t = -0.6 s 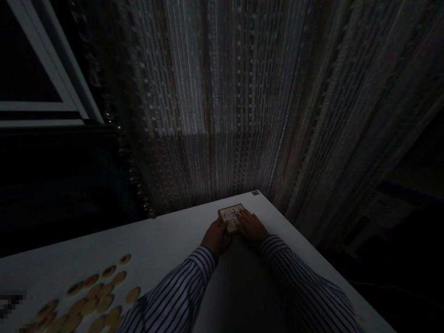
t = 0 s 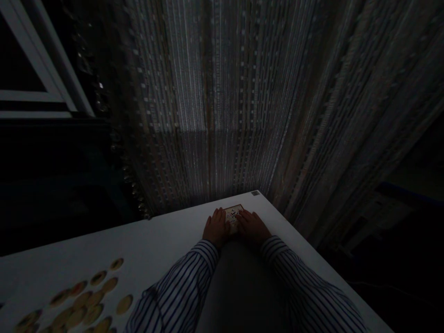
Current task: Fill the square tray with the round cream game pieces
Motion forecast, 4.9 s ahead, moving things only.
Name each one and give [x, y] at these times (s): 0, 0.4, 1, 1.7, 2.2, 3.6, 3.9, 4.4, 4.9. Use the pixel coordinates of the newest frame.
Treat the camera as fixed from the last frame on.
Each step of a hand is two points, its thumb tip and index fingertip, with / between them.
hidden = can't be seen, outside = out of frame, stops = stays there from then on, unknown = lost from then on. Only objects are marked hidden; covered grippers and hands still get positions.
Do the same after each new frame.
left hand: [227, 223]/[225, 212] [227, 223]/[226, 212] [227, 223]/[225, 212] [233, 236]/[230, 222] [229, 239]/[232, 225] stops
right hand: [239, 225]/[235, 215] [232, 218]/[228, 208] [238, 219]/[237, 207] [242, 232]/[239, 219] [245, 233]/[242, 218] [251, 231]/[245, 218] stops

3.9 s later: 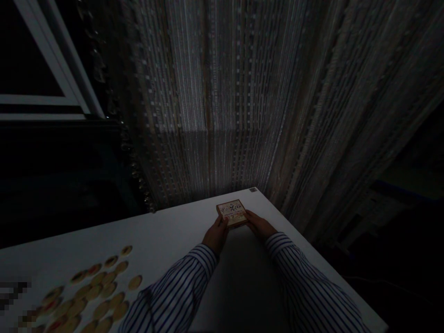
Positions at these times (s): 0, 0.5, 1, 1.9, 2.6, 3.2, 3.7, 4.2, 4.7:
left hand: [226, 231]/[229, 218] [227, 230]/[229, 218] [226, 232]/[227, 217] [201, 242]/[201, 228] [145, 266]/[151, 247] [103, 295]/[115, 278] outside/[61, 316] outside outside
right hand: [248, 224]/[242, 212] [248, 224]/[243, 213] [249, 226]/[244, 212] [237, 241]/[233, 224] [194, 261]/[189, 243] [172, 271]/[168, 251] unknown

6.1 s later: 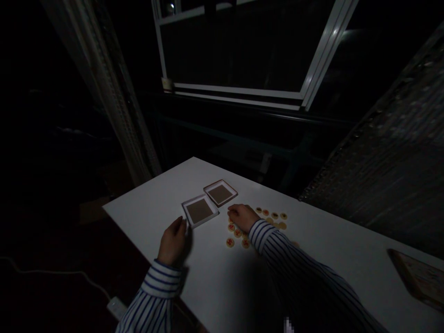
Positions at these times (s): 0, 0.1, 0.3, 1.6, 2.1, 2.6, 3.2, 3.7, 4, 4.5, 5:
square white tray with brown bottom: [200, 211] [200, 211] [200, 211] [199, 208] [200, 201] [205, 197] [224, 198] [244, 200] [257, 203] [279, 211] [298, 220]
right hand: [230, 212]/[227, 211] [228, 211]/[225, 210] [225, 209]/[223, 211] [217, 208]/[217, 212] [220, 205]/[219, 207] [228, 204]/[225, 204] [249, 212]/[243, 210] [271, 219]/[265, 216] [285, 225]/[277, 220] [309, 238]/[300, 231] [331, 251]/[321, 242]

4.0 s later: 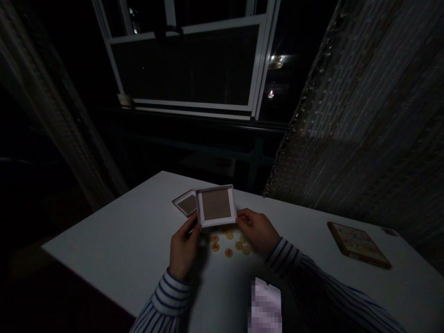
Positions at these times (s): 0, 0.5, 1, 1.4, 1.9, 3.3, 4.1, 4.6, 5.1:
square white tray with brown bottom: [216, 205] [235, 208] [252, 213] [263, 219] [274, 225] [291, 242] [290, 248] stops
left hand: [201, 224]/[198, 212] [219, 225]/[216, 214] [234, 228]/[233, 218] [245, 232]/[244, 221] [255, 237]/[254, 228] [273, 252]/[273, 243] [275, 260]/[276, 248] stops
right hand: [240, 220]/[235, 217] [259, 226]/[253, 222] [276, 233]/[271, 227] [288, 240]/[283, 235] [298, 249]/[293, 245] [317, 268]/[309, 262] [314, 269]/[307, 269] stops

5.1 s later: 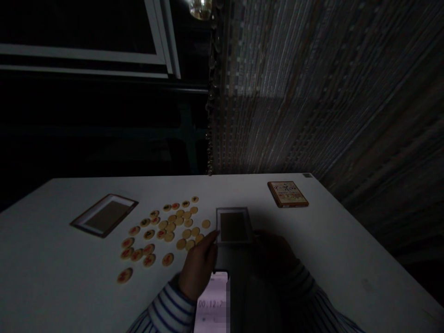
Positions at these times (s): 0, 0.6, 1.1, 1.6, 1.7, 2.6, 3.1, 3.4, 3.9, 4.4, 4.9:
left hand: [216, 247]/[220, 231] [216, 247]/[222, 231] [216, 246]/[220, 231] [212, 243]/[215, 233] [210, 244]/[213, 233] [177, 270]/[182, 260] [164, 259]/[167, 248] [177, 259]/[182, 245] [177, 242]/[178, 229] [182, 239]/[186, 228] [177, 224]/[180, 212]
right hand: [255, 236]/[252, 232] [256, 238]/[253, 231] [258, 236]/[256, 230] [261, 233]/[258, 231] [261, 233]/[257, 231] [255, 235]/[252, 232] [238, 234]/[235, 232] unknown

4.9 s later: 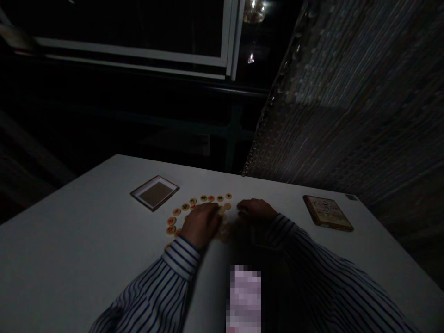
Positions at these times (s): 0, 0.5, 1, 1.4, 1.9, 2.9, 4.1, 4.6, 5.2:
round cream game piece: [228, 196] [228, 196] [228, 196] [228, 195] [230, 191] [255, 202] [271, 239] [272, 240] [273, 235]
left hand: [219, 216]/[221, 206] [225, 196]/[225, 191] [227, 198]/[227, 194] [227, 198]/[228, 195] [230, 194]/[231, 190] [255, 206]/[255, 201] [267, 238]/[268, 233] [268, 239]/[268, 233] [271, 238]/[270, 229]
right hand: [241, 214]/[238, 209] [238, 199]/[236, 197] [232, 199]/[230, 193] [230, 200]/[229, 196] [232, 194]/[231, 191] [258, 207]/[253, 200] [275, 244]/[265, 235] [274, 243]/[265, 236] [277, 243]/[271, 229]

